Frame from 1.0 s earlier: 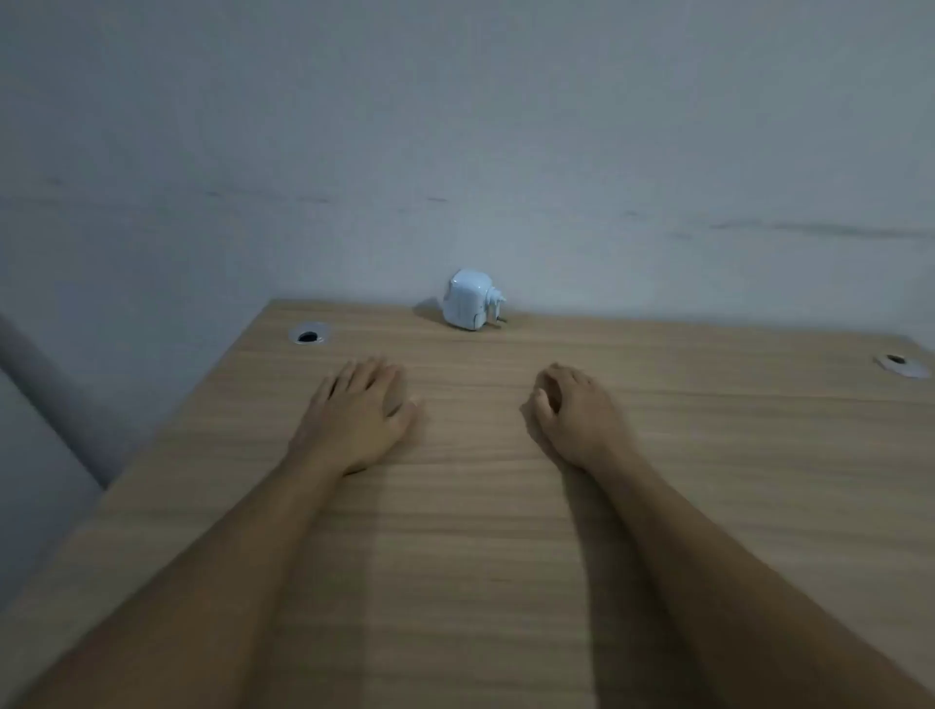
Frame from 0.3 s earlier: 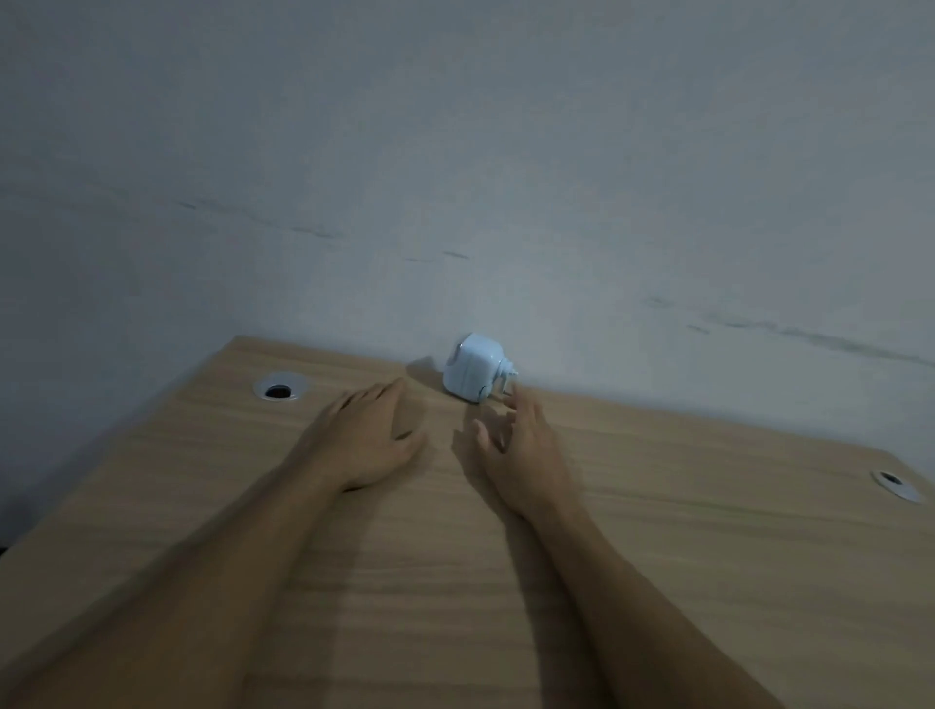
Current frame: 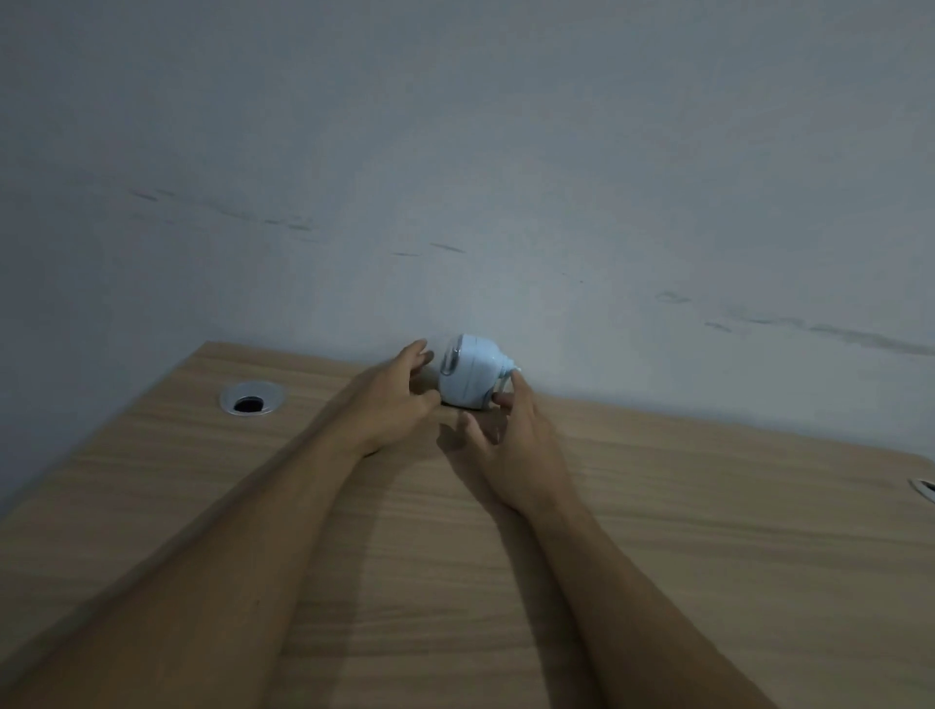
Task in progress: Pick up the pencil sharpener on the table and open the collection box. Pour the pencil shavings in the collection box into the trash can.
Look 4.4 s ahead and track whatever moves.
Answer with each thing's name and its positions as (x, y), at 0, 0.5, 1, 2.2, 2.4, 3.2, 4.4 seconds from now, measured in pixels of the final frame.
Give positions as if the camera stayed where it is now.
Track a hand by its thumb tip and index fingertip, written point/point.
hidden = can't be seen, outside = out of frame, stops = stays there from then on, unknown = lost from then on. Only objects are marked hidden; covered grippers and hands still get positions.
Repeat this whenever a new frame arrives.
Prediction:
light blue pencil sharpener: (472, 371) (478, 386) (465, 482) outside outside stops
left hand: (433, 400)/(420, 342) (398, 398)/(430, 383) (413, 547)/(409, 508) outside outside unknown
right hand: (465, 419)/(508, 372) (457, 416)/(499, 385) (477, 546)/(496, 477) outside/(527, 660) outside/(605, 634) unknown

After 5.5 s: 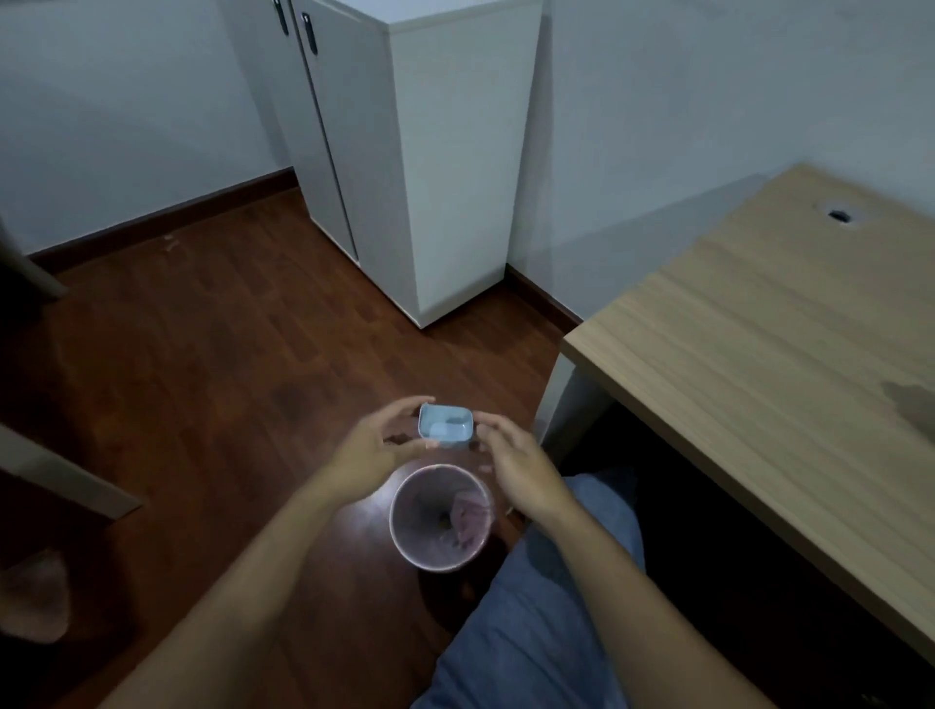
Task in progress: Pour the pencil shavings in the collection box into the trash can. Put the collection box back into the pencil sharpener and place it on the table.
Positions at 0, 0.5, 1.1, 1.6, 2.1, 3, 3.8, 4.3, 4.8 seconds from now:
translucent blue shavings collection box: (446, 425) (604, 325) outside outside hidden hidden hidden hidden hidden
left hand: (437, 448)/(438, 403) (578, 338)/(587, 292) (924, 426)/(929, 374) outside outside outside outside outside outside
right hand: (481, 424)/(463, 416) (663, 336)/(637, 310) outside outside outside outside outside outside outside

